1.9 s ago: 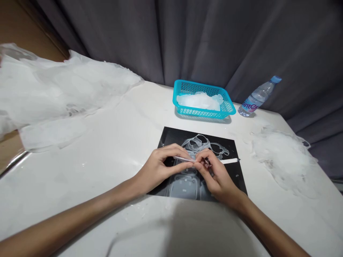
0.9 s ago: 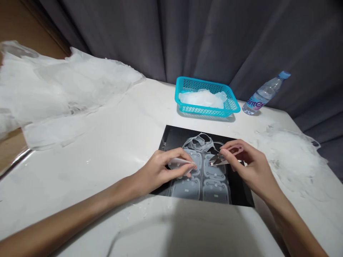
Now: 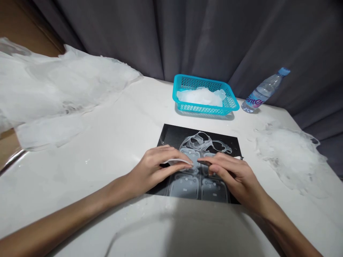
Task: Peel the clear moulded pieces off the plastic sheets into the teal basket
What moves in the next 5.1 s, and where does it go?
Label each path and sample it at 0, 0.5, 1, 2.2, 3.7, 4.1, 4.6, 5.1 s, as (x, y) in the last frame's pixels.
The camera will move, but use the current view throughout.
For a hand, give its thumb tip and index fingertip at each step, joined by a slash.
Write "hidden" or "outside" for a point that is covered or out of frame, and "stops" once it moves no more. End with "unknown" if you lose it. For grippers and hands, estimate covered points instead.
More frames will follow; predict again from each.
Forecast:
pink-handled thread snips: (210, 164) (207, 166) (206, 166) (209, 165) (204, 165) (205, 165) (220, 152) (241, 138)
left hand: (187, 166)/(193, 166) (185, 167)/(196, 167) (183, 167)/(195, 168) (185, 167)/(192, 165) (185, 167)/(193, 165) (184, 167)/(193, 165) (185, 166)/(193, 164) (186, 168)/(192, 159)
right hand: (210, 166)/(197, 161) (209, 169)/(195, 159) (208, 170)/(193, 159) (211, 167)/(199, 155) (209, 169)/(198, 158) (209, 168)/(197, 157) (219, 155)/(209, 145) (239, 135)/(236, 130)

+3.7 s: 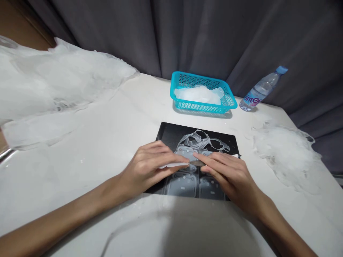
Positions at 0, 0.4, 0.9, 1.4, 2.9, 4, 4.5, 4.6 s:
pink-handled thread snips: (202, 164) (202, 164) (218, 151) (239, 136) (245, 137) stops
flat white craft knife: (235, 156) (235, 156) (235, 156) (235, 156) (227, 161) (266, 173) (250, 170) (249, 170)
clear moulded piece: (174, 165) (175, 165) (174, 163) (174, 162) (173, 148) hidden hidden hidden
clear plastic sheet of moulded pieces: (197, 173) (197, 173) (197, 173) (197, 173) (197, 173) (192, 161) stops
left hand: (182, 166)/(190, 164) (181, 166)/(190, 164) (182, 165)/(190, 163) (183, 167)/(189, 158) (189, 144)/(183, 144) (201, 163)/(204, 145) (208, 173)/(208, 154) (207, 173)/(209, 154)
right hand: (206, 168)/(195, 157) (206, 167)/(194, 156) (217, 154)/(206, 143) (236, 133)/(234, 129) (229, 163)/(233, 161) (218, 161)/(215, 162) (213, 165)/(213, 167) (213, 165)/(212, 167)

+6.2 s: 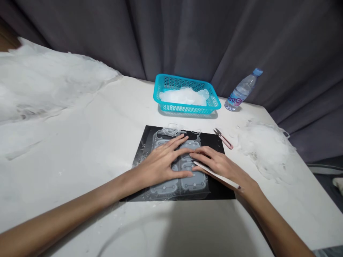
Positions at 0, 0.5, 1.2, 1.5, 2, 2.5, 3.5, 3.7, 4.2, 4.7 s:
flat white craft knife: (217, 176) (246, 135) (243, 170) (213, 167) (213, 159) (208, 150) (215, 169) (216, 169) (220, 174) (210, 180)
clear moulded piece: (190, 148) (213, 122) (185, 150) (185, 159) (187, 163) (183, 155) (181, 154) stops
left hand: (193, 175)/(194, 149) (193, 175)/(189, 135) (190, 148)/(193, 151) (194, 152)/(191, 157) (192, 161)/(189, 161) (188, 150)/(185, 153) (190, 157)/(189, 150) (190, 158)/(189, 150) (190, 162)/(186, 153) (190, 159)/(183, 155)
right hand: (194, 168)/(189, 161) (224, 121)/(221, 126) (216, 144)/(202, 141) (200, 148)/(189, 141) (193, 153)/(194, 158) (205, 139)/(201, 139) (193, 153)/(196, 163) (194, 153)/(196, 163) (195, 152)/(196, 162) (187, 170)/(191, 163)

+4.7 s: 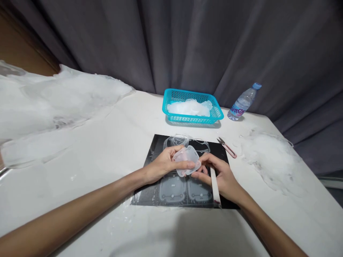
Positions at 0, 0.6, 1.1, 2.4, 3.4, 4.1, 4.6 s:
flat white craft knife: (215, 186) (220, 181) (219, 180) (216, 176) (220, 177) (209, 192) (209, 195)
clear moulded piece: (187, 161) (187, 158) (187, 158) (187, 154) stops
left hand: (196, 165)/(189, 161) (197, 164)/(193, 159) (197, 166)/(194, 159) (194, 163)/(186, 161) (190, 154)/(186, 159) stops
right hand: (193, 175)/(197, 169) (199, 163)/(199, 167) (199, 160)/(200, 164) (197, 162)/(200, 167) (205, 157)/(205, 162) (199, 166)/(195, 164) (199, 168)/(194, 162)

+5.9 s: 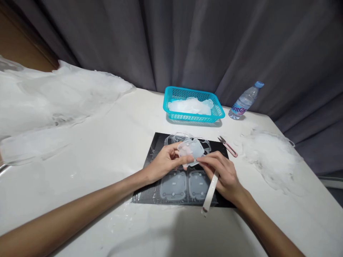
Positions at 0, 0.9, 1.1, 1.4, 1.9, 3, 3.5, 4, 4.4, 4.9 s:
pink-handled thread snips: (228, 146) (228, 146) (228, 146) (228, 146) (222, 144) (207, 159) stops
flat white craft knife: (211, 191) (207, 164) stops
clear moulded piece: (191, 152) (182, 156) (182, 156) (186, 163) stops
left hand: (196, 159)/(190, 159) (195, 162)/(182, 158) (194, 162)/(182, 158) (194, 163)/(188, 154) (195, 162)/(192, 160) (192, 164)/(188, 158) (191, 166)/(189, 160) stops
right hand: (204, 164)/(197, 160) (200, 167)/(202, 160) (215, 150)/(214, 152) (226, 144)/(227, 145) (226, 143)/(221, 145) (210, 163)/(198, 159) (208, 165)/(196, 160) stops

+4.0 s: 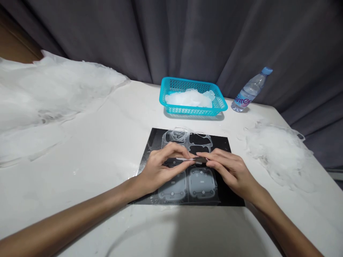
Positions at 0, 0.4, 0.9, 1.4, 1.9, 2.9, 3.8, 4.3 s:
pink-handled thread snips: (206, 160) (206, 160) (206, 160) (206, 160) (209, 160) (222, 137) (223, 141) (218, 147)
flat white craft knife: (209, 165) (209, 165) (209, 165) (209, 165) (209, 165) (209, 165) (209, 165) (200, 159)
left hand: (190, 164)/(189, 159) (190, 164)/(189, 161) (190, 164)/(189, 160) (190, 163)/(189, 161) (192, 165)/(190, 162) (191, 159)/(193, 159) (172, 177)/(178, 160) (171, 182)/(173, 166)
right hand: (209, 163)/(197, 158) (209, 164)/(196, 158) (209, 164)/(196, 156) (209, 164)/(197, 157) (213, 161)/(202, 160) (220, 138)/(214, 136) (216, 143)/(217, 143) (212, 161)/(214, 165)

